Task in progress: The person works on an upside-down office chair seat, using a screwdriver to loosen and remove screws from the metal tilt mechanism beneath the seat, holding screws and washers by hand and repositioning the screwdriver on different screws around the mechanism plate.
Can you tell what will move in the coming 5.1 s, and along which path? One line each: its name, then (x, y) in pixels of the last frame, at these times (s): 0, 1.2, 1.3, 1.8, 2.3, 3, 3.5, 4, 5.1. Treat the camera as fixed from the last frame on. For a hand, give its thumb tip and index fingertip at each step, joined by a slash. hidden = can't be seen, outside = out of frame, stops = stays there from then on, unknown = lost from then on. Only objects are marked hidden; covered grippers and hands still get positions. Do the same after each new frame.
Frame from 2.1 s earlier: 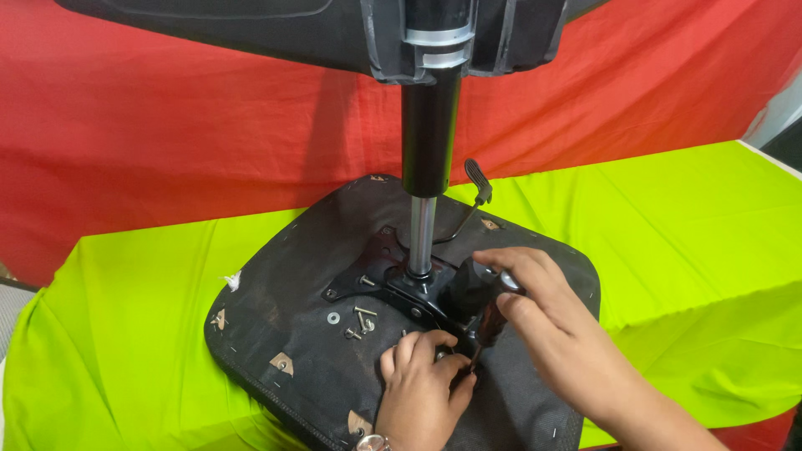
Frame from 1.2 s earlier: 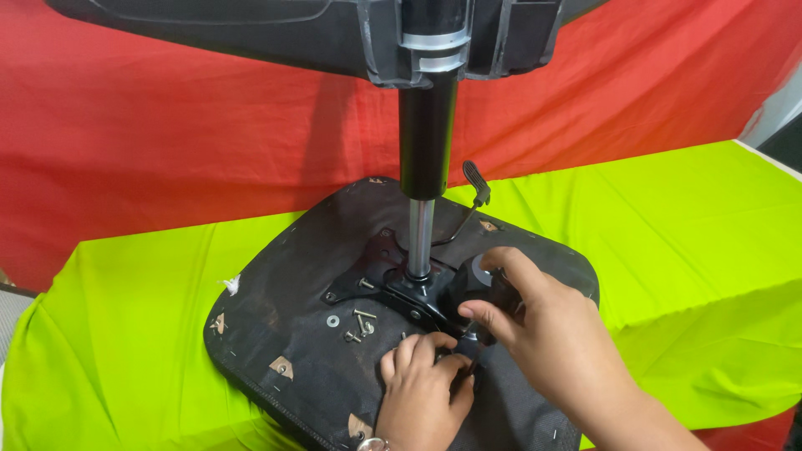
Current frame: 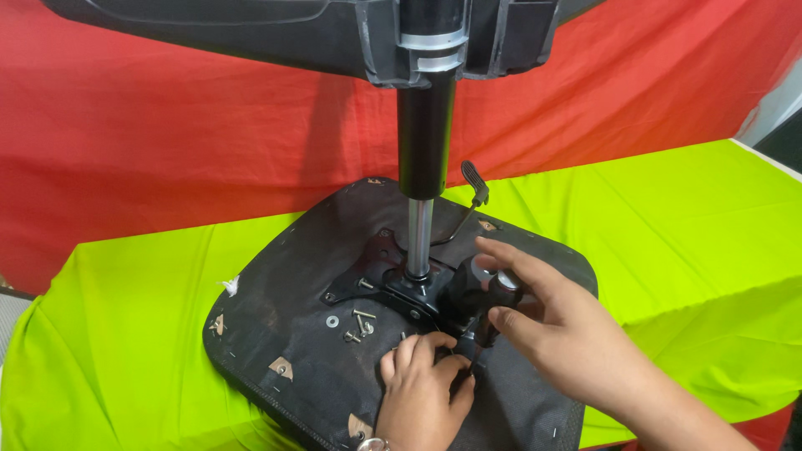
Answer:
dark-handled screwdriver: (490, 322) (489, 324) (483, 317) (482, 319) (474, 321) (471, 322) (473, 322) (467, 327) (493, 340)
right hand: (479, 309)/(473, 242) (475, 299)/(473, 260) (492, 295)/(475, 253) (491, 296)/(467, 264) (477, 303)/(458, 268) (467, 299)/(451, 260) (469, 301)/(460, 263) (452, 308)/(456, 247) (463, 298)/(496, 325)

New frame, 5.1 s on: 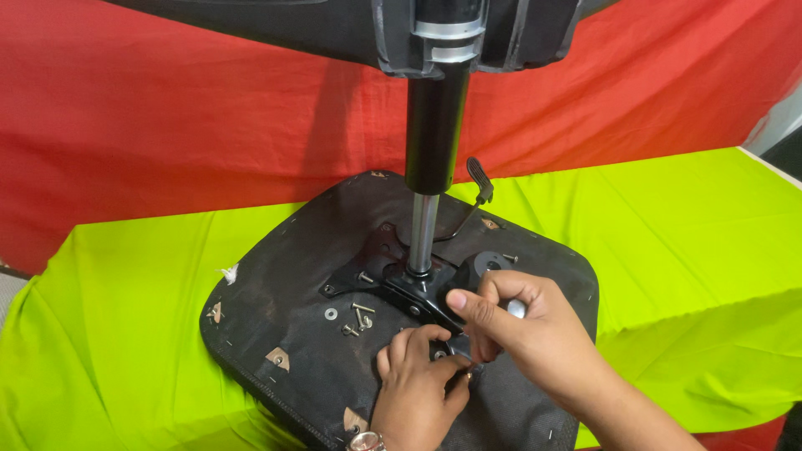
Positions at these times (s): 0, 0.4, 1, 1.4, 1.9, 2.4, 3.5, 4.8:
dark-handled screwdriver: (491, 341) (488, 331) (489, 315) (501, 327) (505, 321) (493, 319) (501, 315) (488, 323)
right hand: (462, 298)/(494, 326) (467, 317)/(476, 304) (505, 276)/(479, 262) (489, 284)/(497, 286) (531, 281)/(506, 264) (503, 295)/(480, 247) (521, 282)/(502, 247) (488, 285)/(482, 255)

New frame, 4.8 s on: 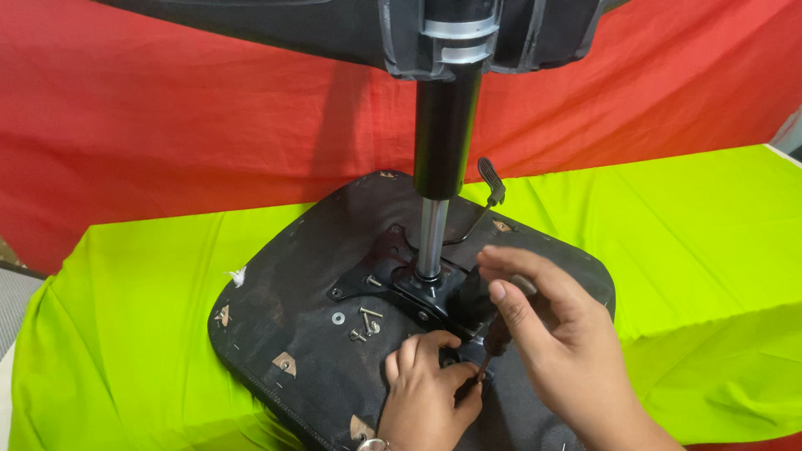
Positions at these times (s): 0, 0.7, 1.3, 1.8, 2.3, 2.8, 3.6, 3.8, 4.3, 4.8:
dark-handled screwdriver: (499, 331) (506, 334) (499, 324) (504, 335) (533, 347) (553, 350) (524, 347) (522, 342) stops
left hand: (480, 394)/(471, 382) (481, 394)/(470, 372) (480, 389)/(470, 372) (485, 389)/(475, 367) (476, 379)/(482, 364) (464, 371)/(471, 352) (476, 386)/(472, 365) (472, 379)/(477, 357) (474, 379)/(475, 353) (478, 385)/(483, 372)
right hand: (500, 292)/(493, 260) (507, 323)/(503, 251) (503, 307)/(508, 262) (507, 323)/(507, 278) (533, 338)/(535, 290) (558, 349)/(578, 299) (541, 329)/(527, 287) (536, 316)/(528, 273) (513, 319)/(518, 278) (533, 327)/(530, 271)

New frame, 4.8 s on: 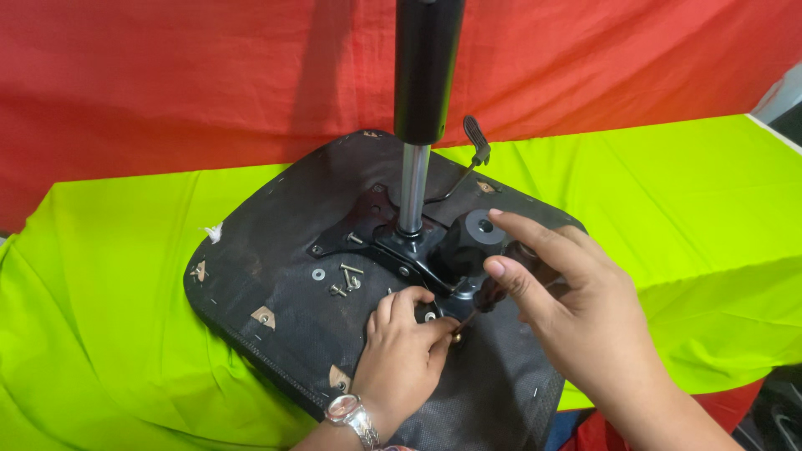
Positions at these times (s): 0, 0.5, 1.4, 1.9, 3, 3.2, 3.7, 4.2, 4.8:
dark-handled screwdriver: (489, 293) (486, 294) (500, 287) (504, 283) (496, 291) (498, 286) (500, 288) (496, 293) (491, 293)
left hand: (451, 339)/(457, 327) (453, 342)/(451, 324) (446, 338)/(444, 318) (453, 341)/(444, 318) (449, 344)/(451, 329) stops
right hand: (503, 277)/(503, 225) (483, 282)/(495, 225) (518, 272)/(521, 225) (528, 268)/(526, 212) (501, 267)/(505, 235) (511, 262)/(522, 206) (521, 265)/(517, 208) (516, 274)/(500, 220) (496, 271)/(520, 197)

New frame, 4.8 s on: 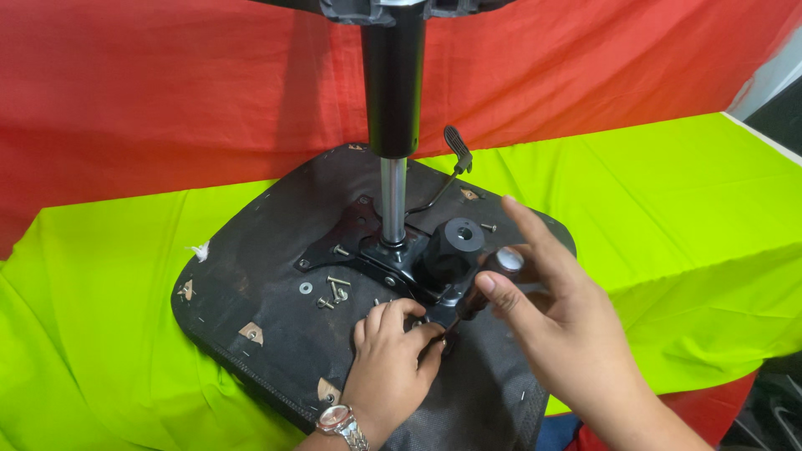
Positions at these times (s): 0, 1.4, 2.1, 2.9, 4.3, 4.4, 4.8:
dark-handled screwdriver: (476, 297) (469, 309) (469, 312) (470, 308) (491, 288) (483, 296) (492, 289)
right hand: (479, 276)/(501, 203) (470, 343)/(439, 289) (470, 348)/(458, 334) (463, 300)/(488, 282) (477, 302)/(459, 247) (472, 315)/(445, 273) (473, 293)/(469, 238)

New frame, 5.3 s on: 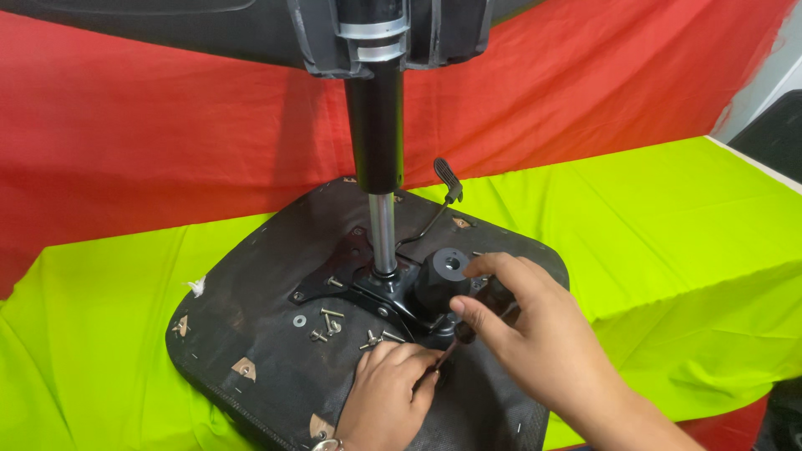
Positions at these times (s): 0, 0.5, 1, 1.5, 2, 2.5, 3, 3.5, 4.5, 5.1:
dark-handled screwdriver: (471, 324) (467, 325) (472, 321) (468, 325) (468, 320) (464, 323) (458, 325) (454, 327) (459, 323) (463, 321)
right hand: (458, 308)/(473, 270) (456, 315)/(463, 275) (455, 312)/(475, 246) (452, 303)/(455, 262) (470, 306)/(469, 256) (462, 304)/(450, 260) (452, 318)/(451, 265) (453, 309)/(447, 268) (458, 311)/(453, 269) (464, 305)/(461, 258)

